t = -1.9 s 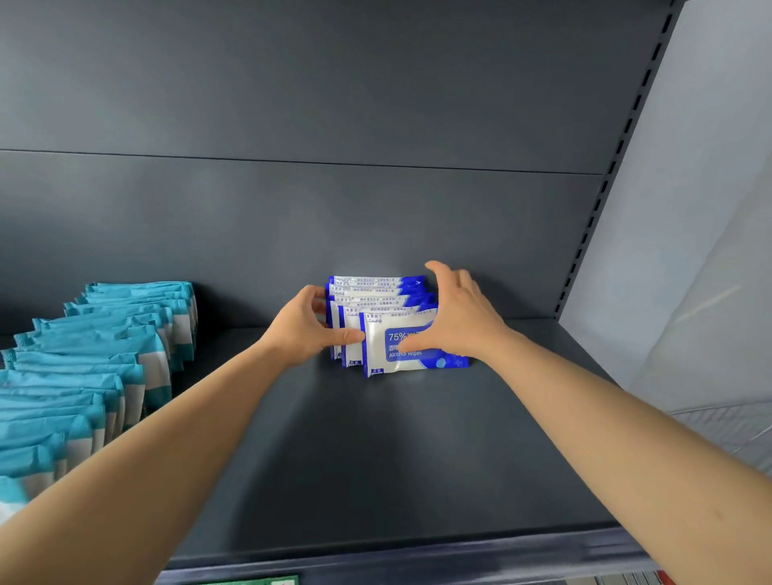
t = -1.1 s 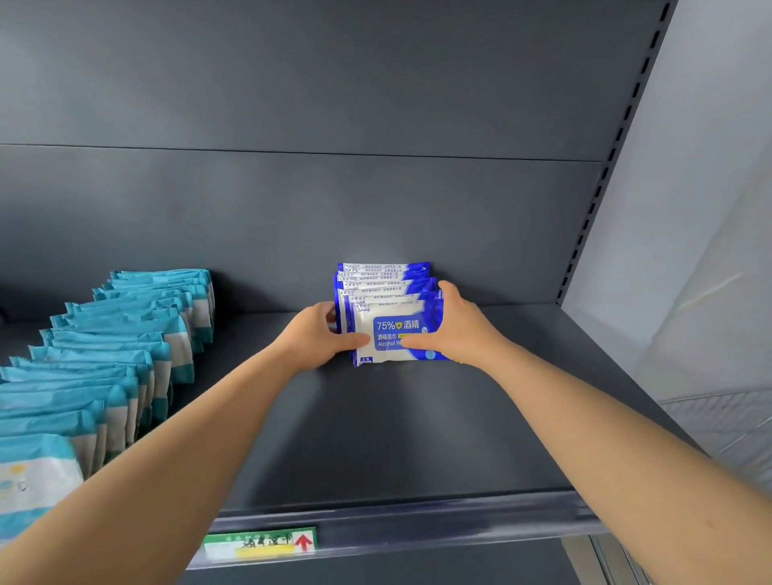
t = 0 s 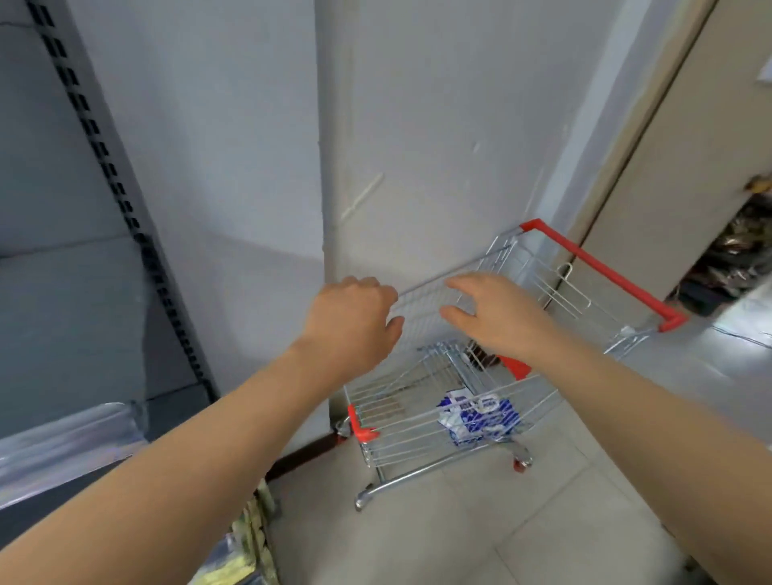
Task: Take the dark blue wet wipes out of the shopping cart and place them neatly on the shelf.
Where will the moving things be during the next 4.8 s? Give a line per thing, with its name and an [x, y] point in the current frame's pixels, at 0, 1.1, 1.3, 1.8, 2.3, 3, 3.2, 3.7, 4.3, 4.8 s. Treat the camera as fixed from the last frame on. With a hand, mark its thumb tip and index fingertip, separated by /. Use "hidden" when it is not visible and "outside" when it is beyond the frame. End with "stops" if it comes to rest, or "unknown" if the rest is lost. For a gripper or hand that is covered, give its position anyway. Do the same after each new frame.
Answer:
bunch of dark blue wet wipe packs: hidden [473, 399] [473, 399] [449, 391] [465, 396] [467, 399] [464, 389] [462, 401] [473, 407] [475, 374]
dark blue wet wipe pack: hidden [492, 390] [492, 390] [490, 400] [493, 397] [492, 382] [493, 373] [489, 374] [493, 377] [491, 362]
dark blue wet wipe pack: hidden [502, 405] [502, 405] [502, 405] [501, 405] [502, 396] [503, 390] [502, 393] [505, 397] [502, 376]
left hand: [403, 307]/[392, 293] [467, 385]/[457, 380] [471, 404]/[459, 395] [441, 402]/[438, 402] [464, 407]/[454, 398] [465, 409]/[454, 401] [460, 402]/[451, 398] [453, 407]/[449, 400] [475, 408]/[476, 405] [467, 385]/[463, 380]
right hand: [441, 306]/[444, 276] [491, 381]/[488, 378] [489, 393]/[486, 391] [497, 415]/[497, 416] [497, 394]/[500, 391] [497, 380]/[494, 376] [499, 370]/[496, 368] [494, 373]/[491, 369] [501, 375]/[497, 370] [499, 358]/[494, 354]

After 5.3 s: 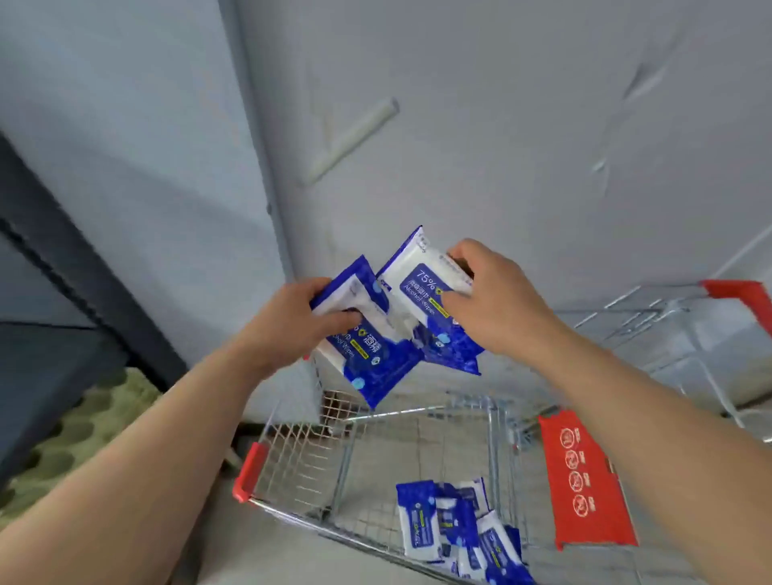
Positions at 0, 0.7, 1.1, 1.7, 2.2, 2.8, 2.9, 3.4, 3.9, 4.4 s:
bunch of dark blue wet wipe packs: [365, 332] hidden hidden outside outside outside outside outside outside outside
dark blue wet wipe pack: [429, 293] hidden outside outside outside outside outside outside outside outside
dark blue wet wipe pack: [446, 340] hidden outside outside outside outside outside outside outside outside

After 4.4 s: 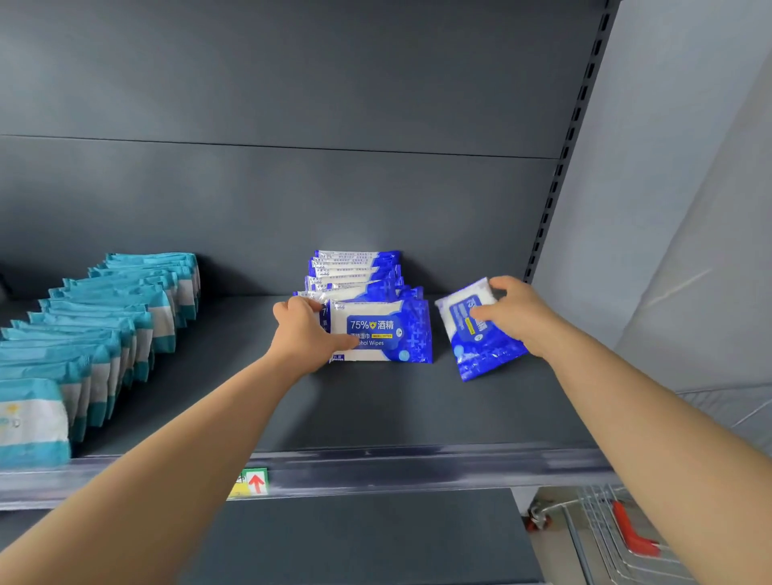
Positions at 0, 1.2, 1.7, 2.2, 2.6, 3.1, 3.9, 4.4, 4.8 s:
bunch of dark blue wet wipe packs: [323, 309] [352, 298] [315, 320] stops
dark blue wet wipe pack: [380, 332] [352, 311] [339, 339] stops
dark blue wet wipe pack: [479, 328] [353, 336] [342, 381] stops
bunch of dark blue wet wipe packs: hidden hidden hidden hidden hidden [755, 553] outside [698, 567] [677, 562]
left hand: [357, 340]/[317, 307] [332, 345]/[313, 306] [437, 325]/[432, 300] outside/[758, 371] outside [735, 519]/[718, 507] [716, 571]/[705, 567] [695, 566]/[695, 558] [675, 557]/[669, 551]
right hand: [470, 314]/[481, 293] [354, 339]/[379, 308] [486, 320]/[500, 288] outside outside outside [768, 583]/[755, 578] outside outside

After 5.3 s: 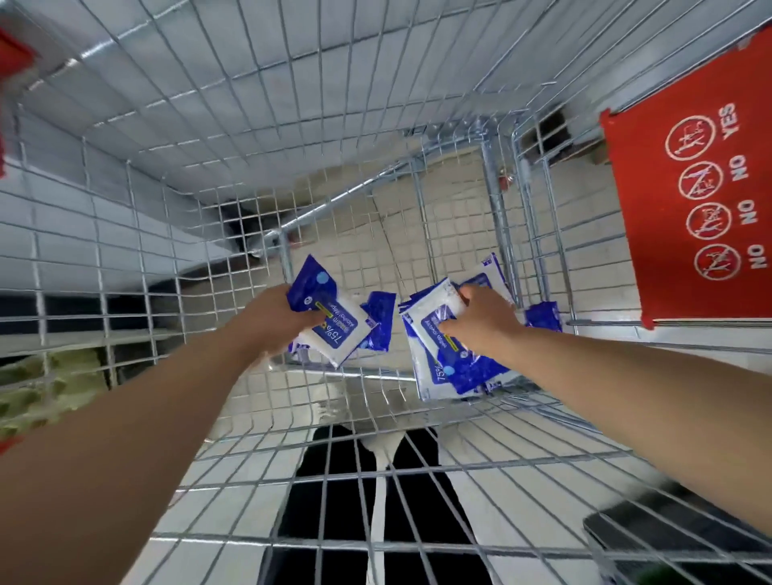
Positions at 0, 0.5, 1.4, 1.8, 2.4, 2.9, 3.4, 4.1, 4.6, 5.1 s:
bunch of dark blue wet wipe packs: [337, 316] [276, 253] hidden hidden hidden hidden hidden hidden hidden hidden
bunch of dark blue wet wipe packs: [449, 334] [440, 230] hidden hidden hidden hidden hidden hidden hidden hidden
left hand: [326, 315]/[326, 307] [268, 265]/[256, 240] unknown
right hand: [445, 322]/[451, 311] [447, 205]/[453, 191] unknown

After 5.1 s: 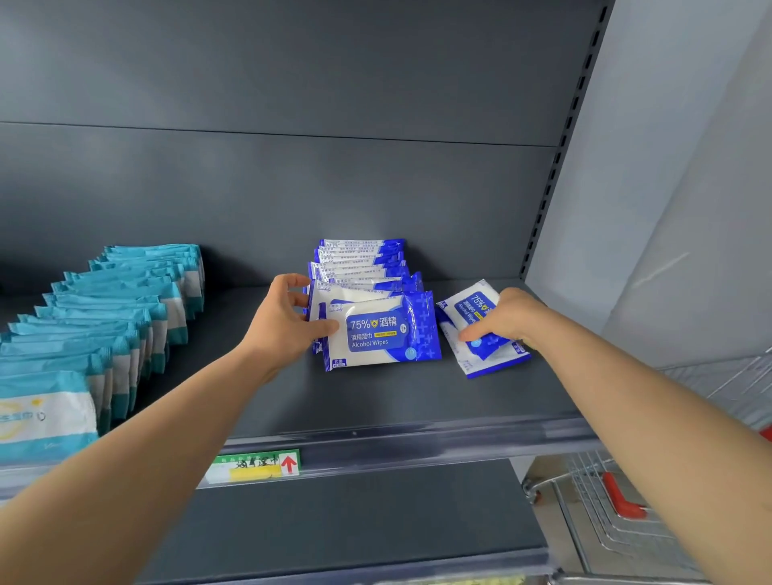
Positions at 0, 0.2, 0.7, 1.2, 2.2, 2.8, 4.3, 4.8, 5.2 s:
bunch of dark blue wet wipe packs: [381, 330] [382, 329] [348, 331] [330, 322] [345, 323] stops
bunch of dark blue wet wipe packs: [481, 327] [499, 287] [410, 322] [388, 343] [341, 392] stops
bunch of dark blue wet wipe packs: hidden hidden hidden hidden hidden outside [684, 530] [682, 517] [672, 515]
left hand: [339, 320]/[312, 284] [337, 320]/[309, 286] [364, 333]/[349, 320] [335, 295]/[328, 287] [585, 370]/[575, 348] outside [681, 509]/[669, 501] [690, 502]/[679, 494] [679, 498]/[674, 492]
right hand: [458, 340]/[482, 329] [477, 291]/[490, 280] [404, 320]/[417, 317] [403, 363]/[401, 302] [623, 370]/[622, 335] outside [730, 520]/[719, 508] [709, 499]/[697, 488] [759, 558]/[740, 542]

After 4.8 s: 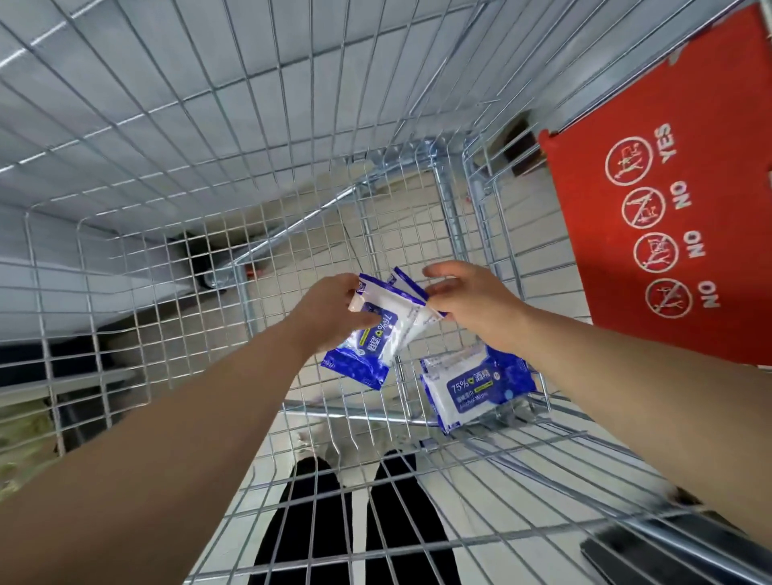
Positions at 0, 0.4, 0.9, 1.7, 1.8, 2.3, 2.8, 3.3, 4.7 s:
bunch of dark blue wet wipe packs: [378, 330] [355, 338] [334, 312] hidden hidden hidden hidden hidden hidden
bunch of dark blue wet wipe packs: [475, 384] [467, 392] [457, 338] hidden hidden hidden hidden hidden hidden
left hand: [379, 321]/[373, 299] [358, 319]/[355, 305] [325, 305]/[307, 258] unknown
right hand: [420, 307]/[419, 272] [476, 385]/[463, 354] [456, 321]/[462, 308] unknown

